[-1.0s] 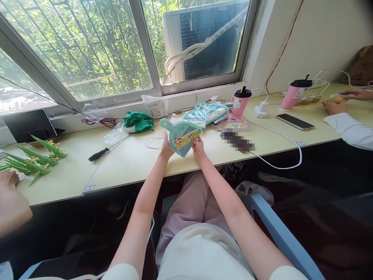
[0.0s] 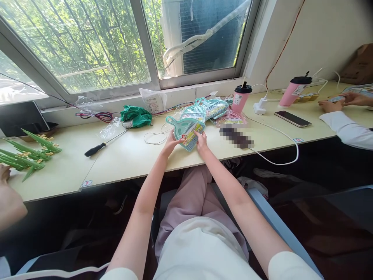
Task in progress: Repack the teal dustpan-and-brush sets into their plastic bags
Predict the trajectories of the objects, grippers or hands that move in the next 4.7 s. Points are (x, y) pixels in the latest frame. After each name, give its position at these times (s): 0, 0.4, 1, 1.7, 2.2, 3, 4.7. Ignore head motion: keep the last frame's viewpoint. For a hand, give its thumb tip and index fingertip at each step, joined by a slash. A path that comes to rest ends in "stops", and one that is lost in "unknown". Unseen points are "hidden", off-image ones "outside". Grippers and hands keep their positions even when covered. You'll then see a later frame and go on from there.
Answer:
right hand: (194, 131)/(197, 129) (194, 133)/(197, 128) (194, 132)/(197, 129) (192, 137)/(198, 125) (191, 136)/(202, 124) (194, 136)/(193, 128) (194, 132)/(204, 122)

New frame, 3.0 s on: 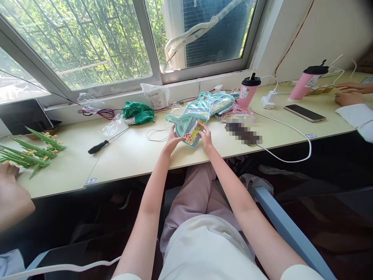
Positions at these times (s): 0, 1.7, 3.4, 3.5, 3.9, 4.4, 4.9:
left hand: (187, 138)/(179, 122) (191, 134)/(190, 126) (190, 134)/(186, 127) (190, 134)/(186, 127) stops
right hand: (198, 132)/(197, 124) (198, 128)/(208, 117) unknown

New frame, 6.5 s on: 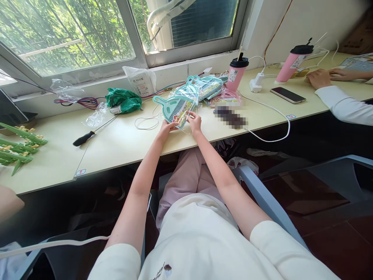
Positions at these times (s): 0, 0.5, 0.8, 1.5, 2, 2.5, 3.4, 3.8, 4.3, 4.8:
teal dustpan-and-brush set: (176, 109) (176, 109) (177, 109) (177, 109) (176, 110) (181, 115) (185, 118) stops
clear plastic bag: (178, 112) (179, 112) (179, 112) (178, 112) (177, 113) (181, 119) (185, 122) stops
left hand: (179, 123)/(176, 116) (179, 123)/(176, 117) (179, 123)/(176, 116) (178, 123)/(176, 116) (175, 125)/(174, 117) (173, 129)/(176, 120) (177, 133)/(177, 126) (179, 132)/(179, 127) stops
right hand: (185, 114)/(185, 112) (185, 114)/(185, 112) (185, 115)/(185, 112) (185, 114)/(185, 111) (185, 114)/(184, 112) (208, 119)/(202, 118) (203, 117)/(204, 119) (199, 109)/(200, 112) (197, 108)/(197, 109) (196, 115)/(197, 116)

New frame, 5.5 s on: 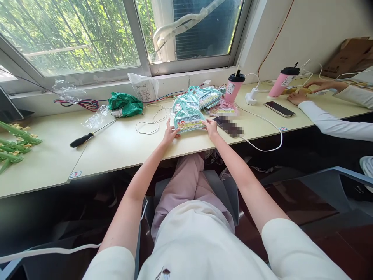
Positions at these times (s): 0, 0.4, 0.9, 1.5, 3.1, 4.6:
teal dustpan-and-brush set: (188, 118) (187, 119) (187, 118) (184, 120) hidden (128, 131)
clear plastic bag: (188, 121) (187, 121) (187, 121) (184, 122) hidden (128, 133)
left hand: (181, 129)/(168, 117) (179, 128)/(176, 127) stops
right hand: (201, 120)/(202, 120) (197, 120)/(201, 121) (192, 123)/(197, 120) (195, 119)/(194, 119) (198, 117)/(195, 121) (198, 123)/(194, 124)

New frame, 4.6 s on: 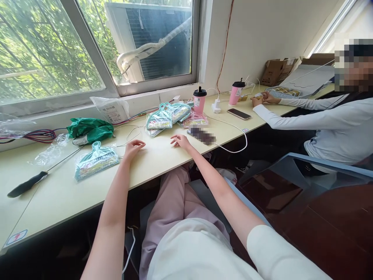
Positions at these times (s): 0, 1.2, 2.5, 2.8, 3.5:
teal dustpan: (159, 120) (155, 122) (148, 135) (146, 135) (136, 133)
small teal brush: (159, 117) (157, 119) (150, 132) (147, 132) (136, 129)
colorful paper label card: (159, 124) (158, 127) (150, 145) (149, 145) (143, 136)
clear plastic bag: (159, 121) (155, 124) (150, 138) (148, 138) (140, 134)
left hand: (146, 144)/(144, 144) (141, 139)/(142, 147) (142, 138)/(144, 139) (137, 137)/(141, 136) (127, 139)/(131, 136)
right hand: (174, 138)/(171, 139) (163, 134)/(153, 132) (159, 147)/(152, 144) (160, 146)/(154, 150) (161, 143)/(159, 140)

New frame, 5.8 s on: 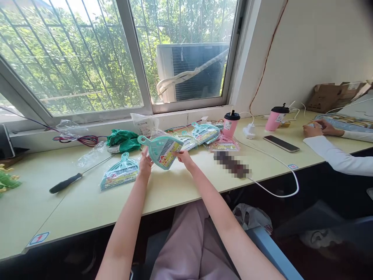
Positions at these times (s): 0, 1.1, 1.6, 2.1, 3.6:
teal dustpan: (163, 150) (181, 141) (169, 150) (162, 155) hidden
small teal brush: (160, 148) (179, 138) (167, 147) (162, 154) (200, 155)
colorful paper label card: (170, 154) (185, 148) (176, 156) (182, 157) hidden
clear plastic bag: (153, 150) (124, 160) (123, 165) stops
left hand: (144, 149)/(150, 146) (107, 174)/(100, 170) (161, 152)/(161, 150) (150, 151)/(153, 154) unknown
right hand: (170, 154)/(178, 157) (186, 145)/(193, 155) (176, 152)/(184, 156) (186, 158)/(185, 155) (203, 145)/(201, 152)

